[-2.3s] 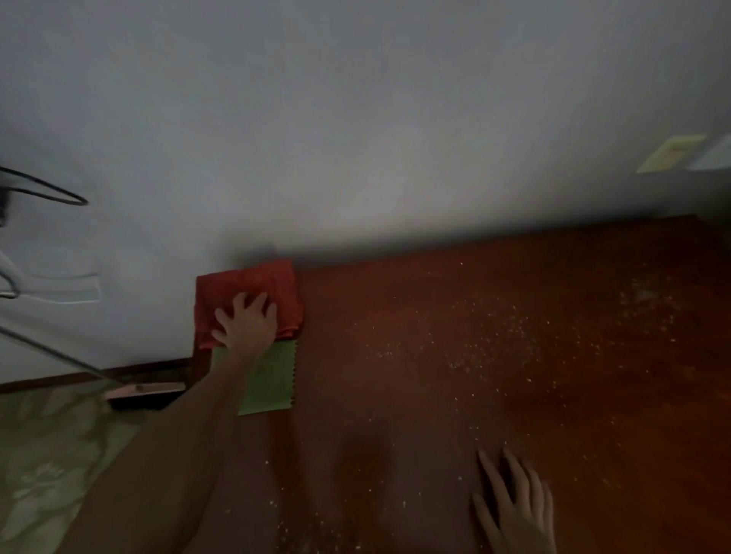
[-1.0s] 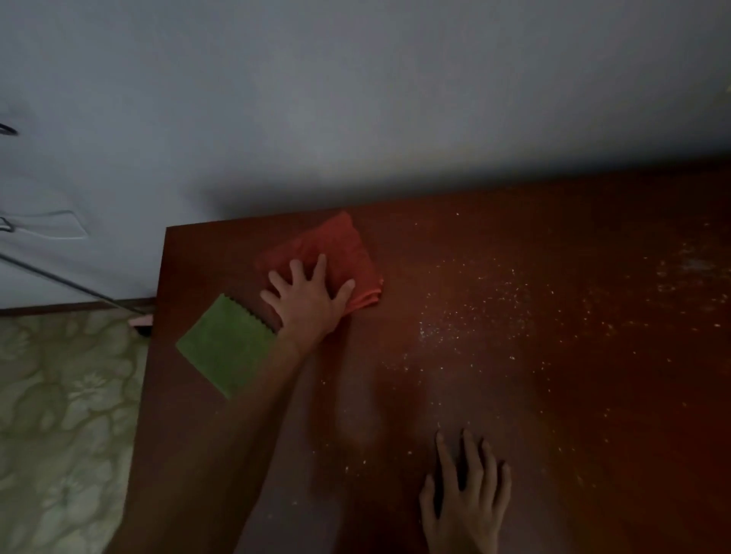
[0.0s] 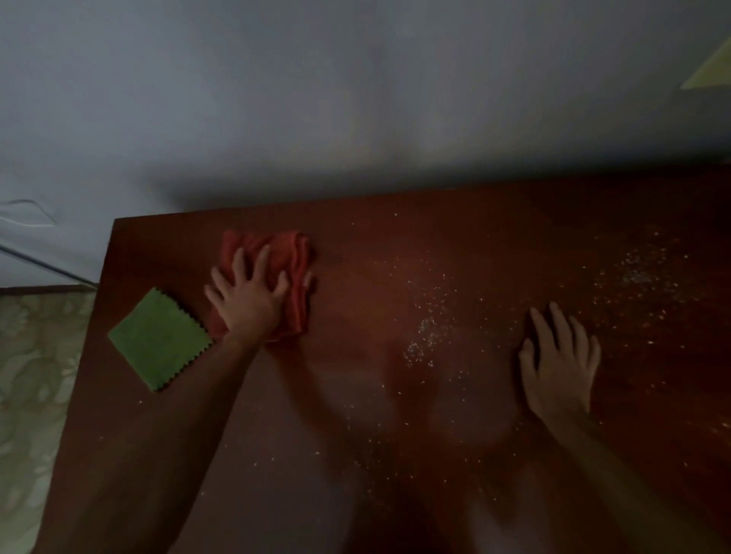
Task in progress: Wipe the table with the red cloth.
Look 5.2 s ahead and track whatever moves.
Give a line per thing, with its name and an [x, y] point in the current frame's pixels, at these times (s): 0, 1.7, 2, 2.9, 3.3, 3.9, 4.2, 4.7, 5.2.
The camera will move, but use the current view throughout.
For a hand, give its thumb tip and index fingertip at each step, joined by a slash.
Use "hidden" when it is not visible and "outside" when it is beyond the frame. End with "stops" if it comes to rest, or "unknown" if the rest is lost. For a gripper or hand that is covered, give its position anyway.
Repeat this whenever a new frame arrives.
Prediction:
red cloth: [262, 284] [271, 306] [311, 373] [393, 290] [427, 255] [446, 235] [618, 252] [450, 231] [519, 309]
left hand: [284, 279]/[265, 254] [290, 301]/[270, 278] [337, 367]/[302, 352] unknown

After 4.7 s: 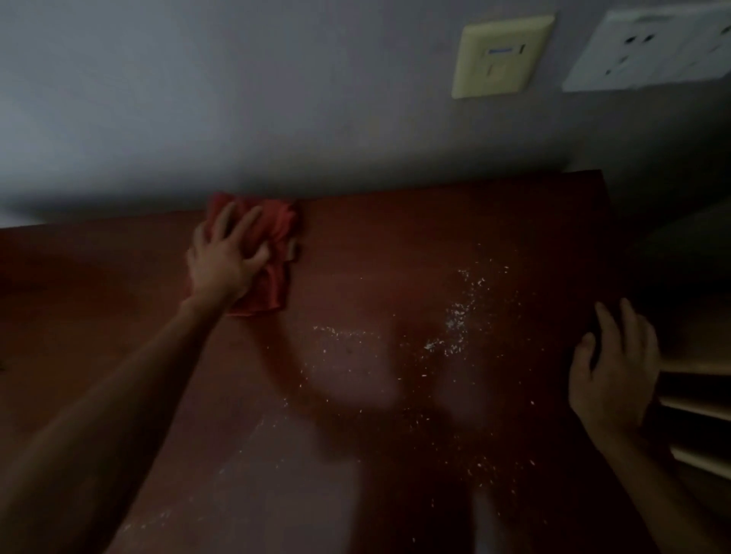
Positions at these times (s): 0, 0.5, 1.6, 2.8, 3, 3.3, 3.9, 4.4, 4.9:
red cloth: [244, 254] [298, 340] [257, 269] [358, 257] [452, 250] [597, 316] [528, 231] [421, 273] [439, 372]
left hand: [268, 247]/[254, 213] [333, 324]/[301, 300] [285, 252]/[253, 230] [383, 239]/[349, 217] [489, 243]/[459, 207] [657, 338]/[633, 287] [568, 231]/[544, 189] [443, 275]/[426, 235] [485, 359]/[441, 327]
right hand: [589, 335]/[604, 308] [580, 338]/[600, 311] [587, 336]/[602, 307] [644, 383]/[647, 361] [644, 379]/[644, 361] [650, 391]/[644, 366] [647, 388]/[644, 361] [652, 390]/[647, 365] [674, 392]/[642, 372]

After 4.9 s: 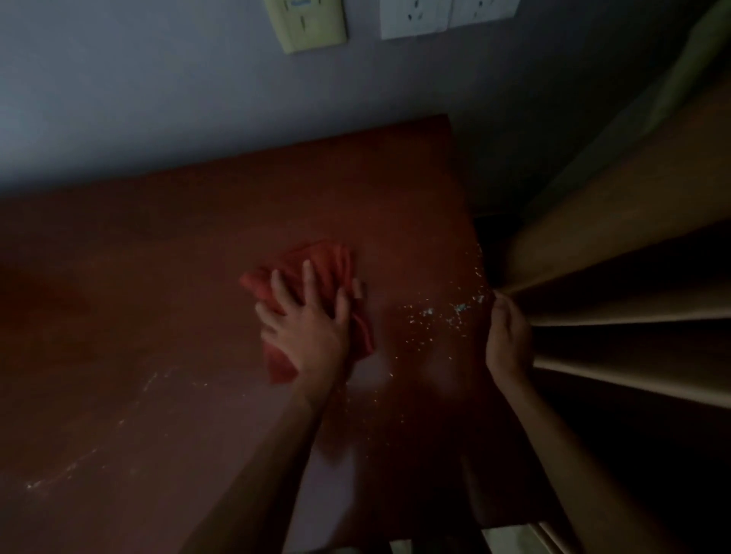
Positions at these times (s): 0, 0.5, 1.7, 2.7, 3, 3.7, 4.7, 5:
red cloth: [308, 308] [475, 318] [420, 304] [442, 362] [421, 396] [246, 412] [16, 441] outside
left hand: [345, 291]/[312, 270] [494, 340]/[505, 301] [430, 324]/[444, 283] [482, 393]/[450, 329] [456, 426]/[432, 365] [272, 412]/[251, 372] [34, 437]/[12, 404] [28, 421]/outside
right hand: [500, 297]/[487, 288] [547, 342]/[512, 352] [512, 360]/[508, 361] [524, 346]/[507, 342] [499, 374]/[503, 358] [503, 376]/[510, 359] [246, 388]/[251, 352] [245, 388]/[249, 352]

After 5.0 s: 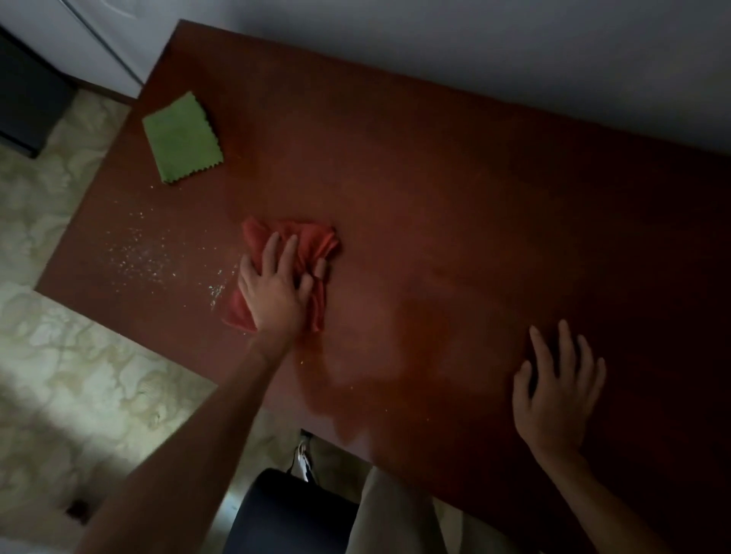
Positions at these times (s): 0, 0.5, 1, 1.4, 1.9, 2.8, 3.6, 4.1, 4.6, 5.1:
red cloth: [282, 273] [488, 315] [308, 260] [151, 243] [234, 266] [120, 167] [184, 121] [202, 221] [184, 245] [86, 224]
green cloth with zigzag edge: [183, 138] [183, 138] [183, 138] [183, 138] [183, 138] [319, 218] [277, 137] [181, 104] [170, 124] [170, 124]
left hand: [310, 274]/[292, 242] [530, 351]/[522, 300] [337, 270]/[326, 232] [180, 243]/[163, 215] [271, 282]/[270, 244] [143, 160]/[125, 139] [204, 123]/[197, 95] [223, 235]/[224, 200] [208, 263]/[199, 218] [110, 225]/[96, 192]
right hand: [529, 365]/[541, 332] [531, 369]/[547, 347] [525, 366]/[546, 339] [388, 285]/[409, 258] [221, 163]/[244, 145] [312, 228]/[320, 206] [273, 135]/[271, 126] [154, 95]/[191, 69] [213, 167]/[227, 139] [283, 243]/[299, 223]

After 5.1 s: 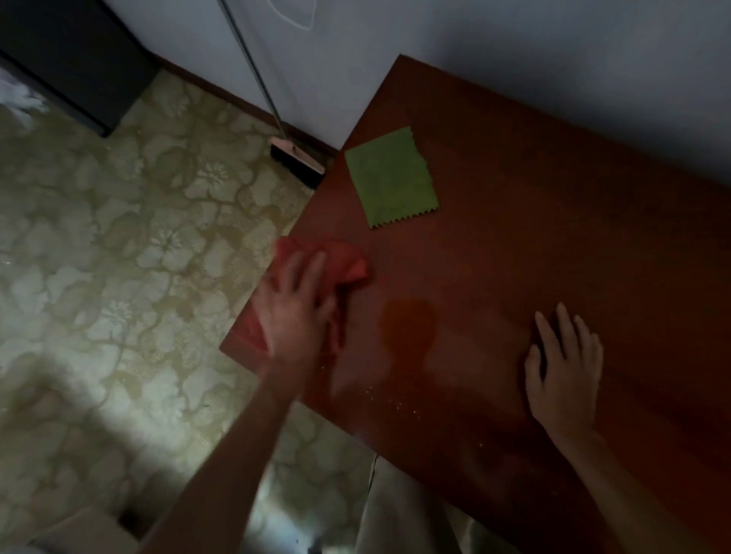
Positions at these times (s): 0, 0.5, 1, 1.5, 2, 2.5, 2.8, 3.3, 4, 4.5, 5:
red cloth: [306, 291] [426, 399] [235, 317] [484, 384] [312, 341] [273, 348] [425, 428] [629, 526] [526, 313] outside [564, 406]
left hand: [330, 294]/[321, 256] [448, 447]/[447, 383] [257, 297]/[230, 278] [517, 424]/[520, 368] [333, 346]/[323, 306] [302, 340]/[274, 313] [461, 442]/[450, 390] outside/[668, 512] [555, 320]/[549, 276] outside [580, 431]/[585, 377]
right hand: [536, 346]/[543, 319] [548, 352]/[552, 320] [550, 351]/[553, 320] [585, 366]/[581, 331] [636, 411]/[642, 377] [635, 412]/[643, 378] [638, 412]/[642, 378] outside outside outside outside

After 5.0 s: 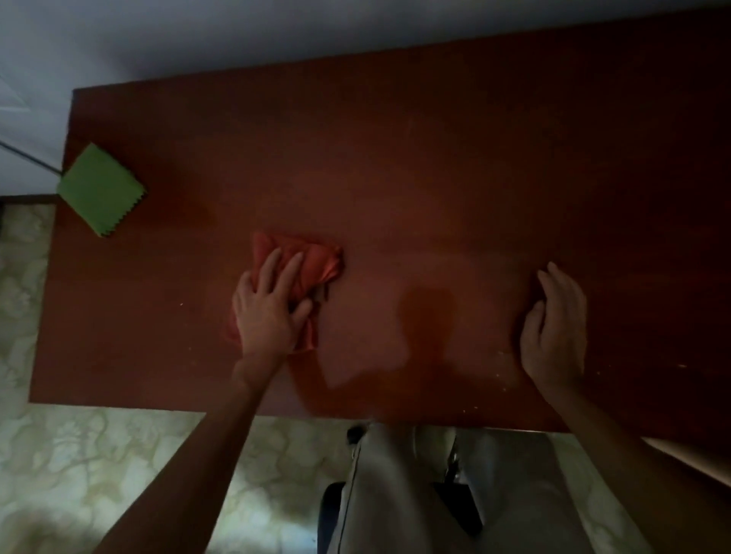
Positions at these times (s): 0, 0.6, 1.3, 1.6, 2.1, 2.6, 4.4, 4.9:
red cloth: [286, 289] [475, 367] [454, 292] [422, 277] outside [500, 314] hidden hidden
left hand: [309, 301]/[296, 258] [519, 374]/[476, 334] [471, 297]/[450, 255] [443, 271]/[412, 241] outside [520, 321]/[501, 276] unknown
right hand: [541, 301]/[545, 273] [566, 305]/[557, 273] outside outside outside outside unknown

